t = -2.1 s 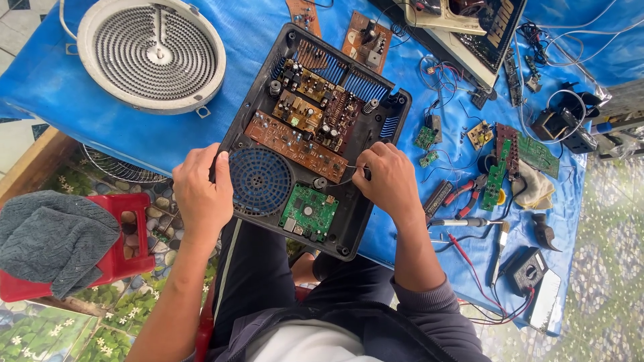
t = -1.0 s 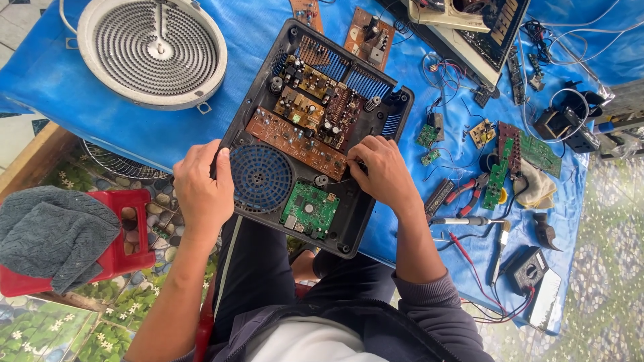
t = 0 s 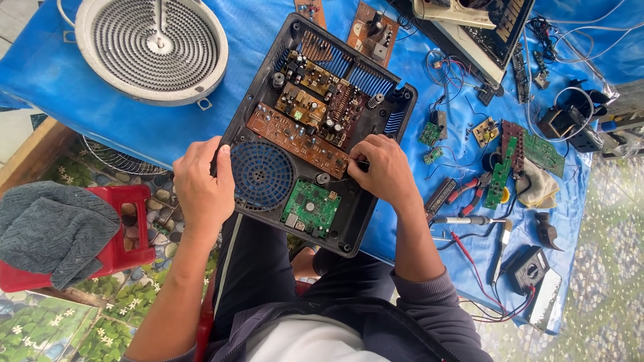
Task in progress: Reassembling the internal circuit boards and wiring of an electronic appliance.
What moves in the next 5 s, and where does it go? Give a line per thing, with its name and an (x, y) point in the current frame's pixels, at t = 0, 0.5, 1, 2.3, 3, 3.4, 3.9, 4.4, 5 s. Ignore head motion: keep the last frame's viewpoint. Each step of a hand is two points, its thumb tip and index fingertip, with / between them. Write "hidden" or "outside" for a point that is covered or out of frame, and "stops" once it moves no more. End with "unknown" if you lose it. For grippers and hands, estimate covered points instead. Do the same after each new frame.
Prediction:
thin white wire: (349, 157) (349, 157) (348, 157) (365, 164) stops
right hand: (350, 160)/(354, 163) (348, 161)/(353, 164) (348, 161)/(352, 163) (370, 166)/(367, 151) (396, 162)/(403, 150) (381, 155)/(397, 159) (381, 150)/(387, 155) stops

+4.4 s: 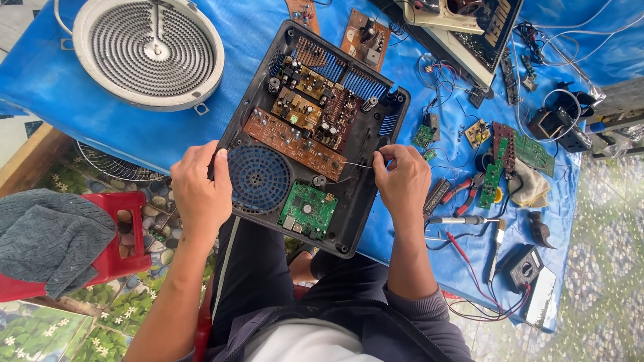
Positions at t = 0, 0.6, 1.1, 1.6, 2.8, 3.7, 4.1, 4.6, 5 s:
thin white wire: (365, 166) (365, 165) (358, 170) (354, 156) (351, 151) (348, 157) stops
right hand: (378, 155)/(382, 153) (378, 153)/(383, 152) (363, 149)/(366, 136) (355, 132)/(348, 126) (352, 132)/(347, 122) (349, 134)/(352, 135) stops

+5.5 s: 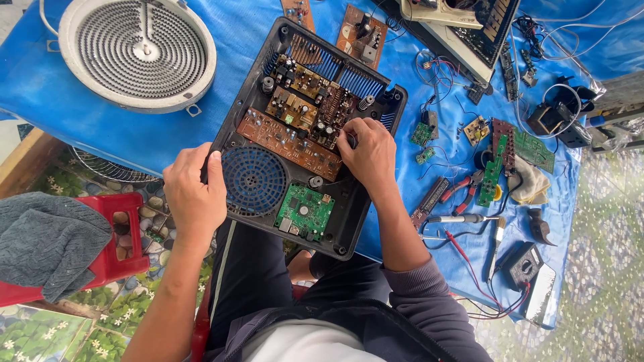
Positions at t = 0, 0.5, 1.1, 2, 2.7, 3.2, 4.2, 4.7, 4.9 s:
right hand: (343, 133)/(346, 135) (340, 133)/(343, 134) (343, 131)/(342, 129) (342, 131)/(343, 129) (344, 135)/(338, 132) (346, 138)/(339, 133) (342, 135)/(327, 127) (344, 138)/(336, 128) (345, 138)/(343, 128)

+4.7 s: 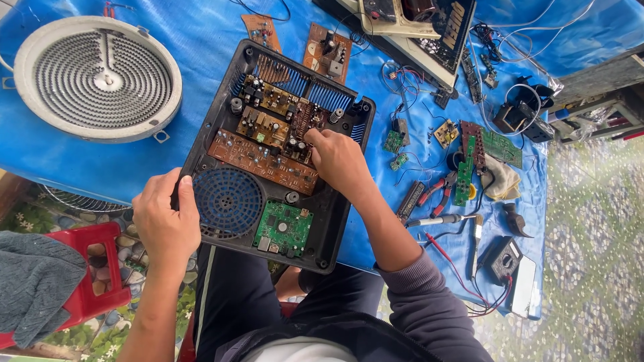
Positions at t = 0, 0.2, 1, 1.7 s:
right hand: (316, 151)/(308, 143) (317, 151)/(314, 142) (319, 153)/(319, 144) (318, 148)/(320, 148)

